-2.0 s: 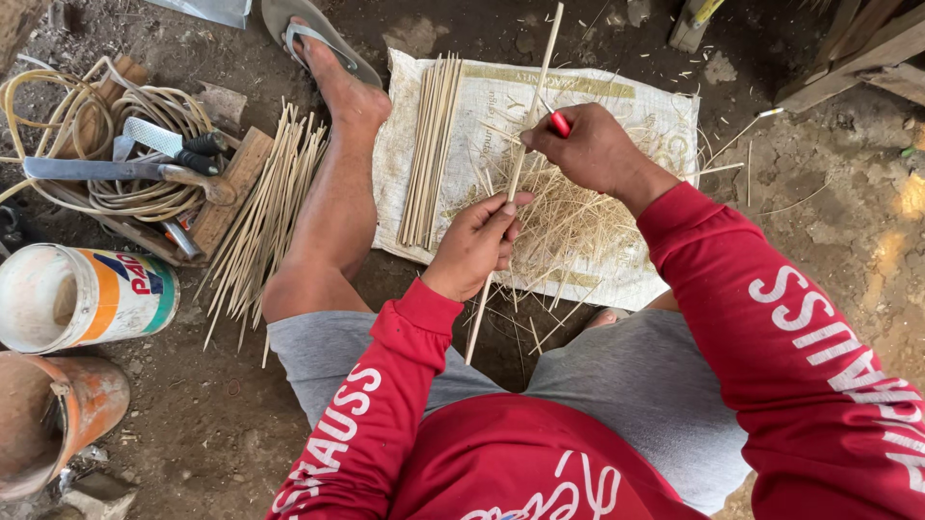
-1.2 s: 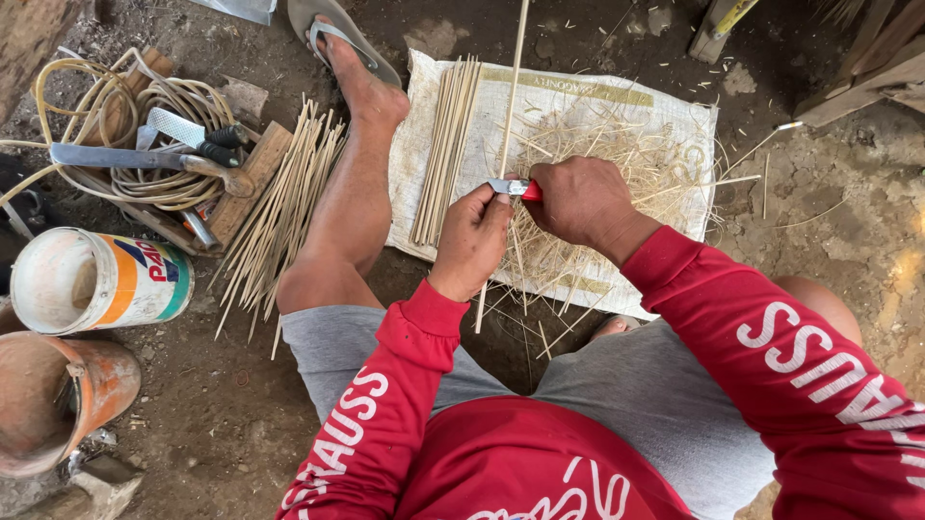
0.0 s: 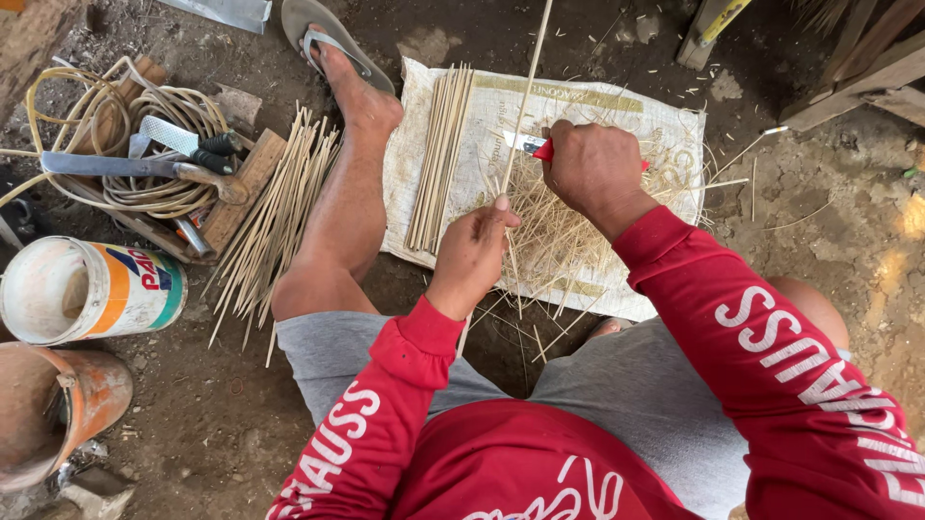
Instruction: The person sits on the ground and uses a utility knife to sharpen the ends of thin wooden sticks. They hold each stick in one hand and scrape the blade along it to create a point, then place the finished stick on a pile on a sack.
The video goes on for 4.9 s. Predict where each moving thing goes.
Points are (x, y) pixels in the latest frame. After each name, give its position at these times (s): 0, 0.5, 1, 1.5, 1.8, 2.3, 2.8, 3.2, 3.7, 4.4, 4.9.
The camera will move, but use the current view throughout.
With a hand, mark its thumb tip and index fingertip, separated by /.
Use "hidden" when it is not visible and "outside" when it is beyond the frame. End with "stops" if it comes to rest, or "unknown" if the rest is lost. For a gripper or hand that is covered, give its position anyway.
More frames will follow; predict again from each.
red-handled utility knife: (548, 150) (597, 110) (730, 45) (622, 119) (520, 202) (552, 145) (573, 120) (565, 141) (549, 146) (589, 121) (507, 218)
thin wooden stick: (507, 173) (526, 205) (535, 238) (504, 203) (493, 171) (492, 213) (483, 282) (474, 252) (480, 260) (464, 294) (478, 201)
left hand: (502, 208)/(514, 230) (517, 233)/(518, 261) (508, 290)/(504, 315) (503, 233)/(504, 231) (493, 208)/(500, 211) (490, 251)/(501, 245) (483, 305)/(498, 298) (471, 297)/(483, 286) (474, 305)/(486, 294) (462, 323)/(475, 311) (478, 231)/(494, 233)
right hand: (554, 142)/(567, 153) (609, 98)/(617, 122) (723, 61)/(744, 71) (594, 127)/(627, 140) (510, 210)/(523, 197) (535, 148)/(556, 153) (568, 114)/(581, 133) (558, 142)/(577, 150) (537, 148)/(555, 153) (575, 117)/(589, 142) (499, 226)/(515, 222)

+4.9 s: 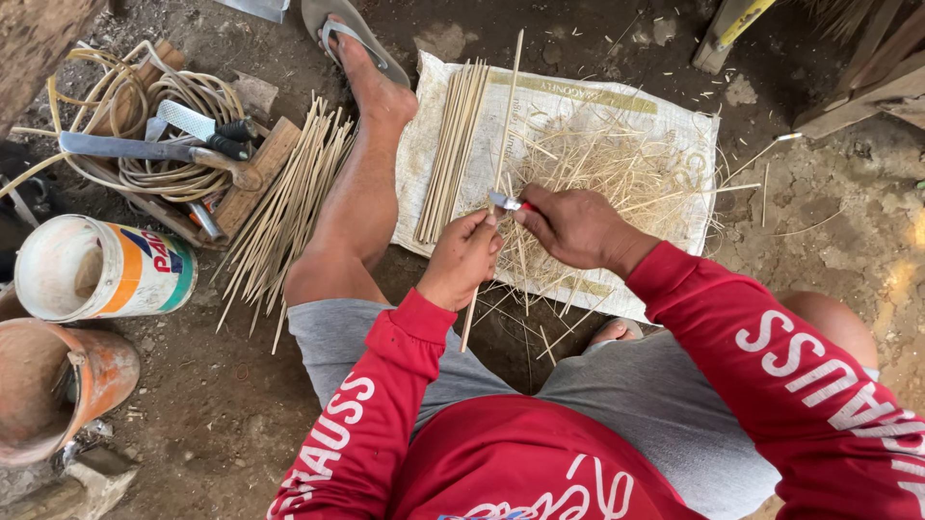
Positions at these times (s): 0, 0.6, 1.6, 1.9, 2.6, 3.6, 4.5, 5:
red-handled utility knife: (525, 208) (572, 143) (593, 135) (517, 212) (576, 127) (597, 127) (568, 187) (569, 185)
thin wooden stick: (496, 191) (499, 248) (459, 301) (478, 218) (472, 285) (538, 177) (519, 196) (517, 201)
left hand: (495, 220)/(510, 223) (496, 271)/(514, 267) (457, 315)/(478, 300) (475, 241)/(484, 204) (452, 324)/(473, 287) (549, 169)/(555, 160) (536, 188)/(546, 184) (550, 184)/(552, 195)
right hand: (517, 214)/(531, 213) (561, 144)/(573, 158) (579, 129)/(582, 157) (510, 221)/(520, 214) (566, 122)/(569, 145) (557, 139)/(558, 155) (551, 205)/(541, 127) (552, 203)/(543, 128)

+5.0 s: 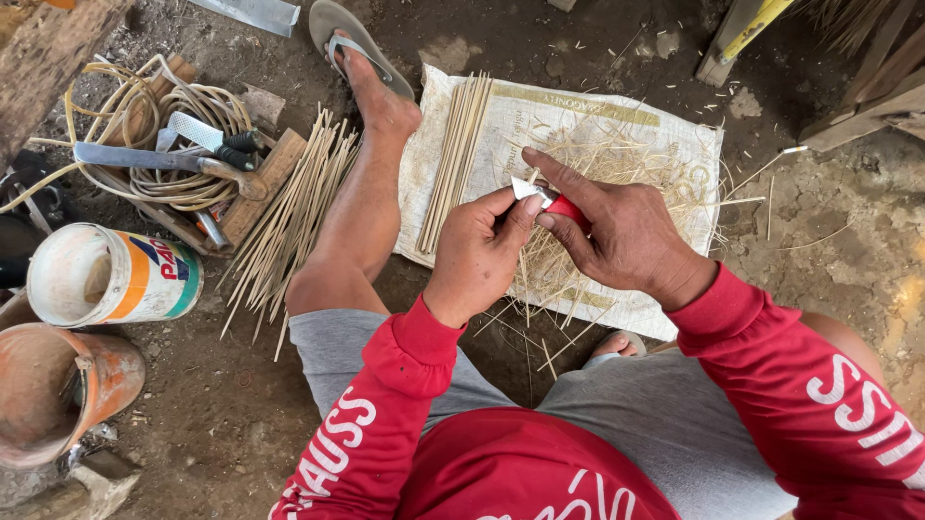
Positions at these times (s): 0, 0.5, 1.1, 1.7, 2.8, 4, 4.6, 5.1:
red-handled utility knife: (559, 205) (551, 217) (564, 210) (573, 197) (579, 188) (565, 196) (559, 187) (563, 197)
thin wooden stick: (507, 220) (501, 234) (506, 239) (521, 217) (519, 206) (516, 213) (516, 203) (510, 228)
left hand: (539, 205)/(542, 215) (535, 210)/(530, 225) (540, 207)/(546, 213) (555, 190)/(553, 201) (543, 188)/(551, 171) (550, 192)/(551, 211) (549, 176)/(553, 191) (547, 193)/(556, 197)
right hand: (543, 223)/(534, 149) (534, 232)/(525, 166) (547, 225)/(543, 146) (555, 215)/(549, 144) (569, 200)/(571, 130) (551, 210)/(536, 155) (548, 198)/(543, 150) (549, 212)/(550, 140)

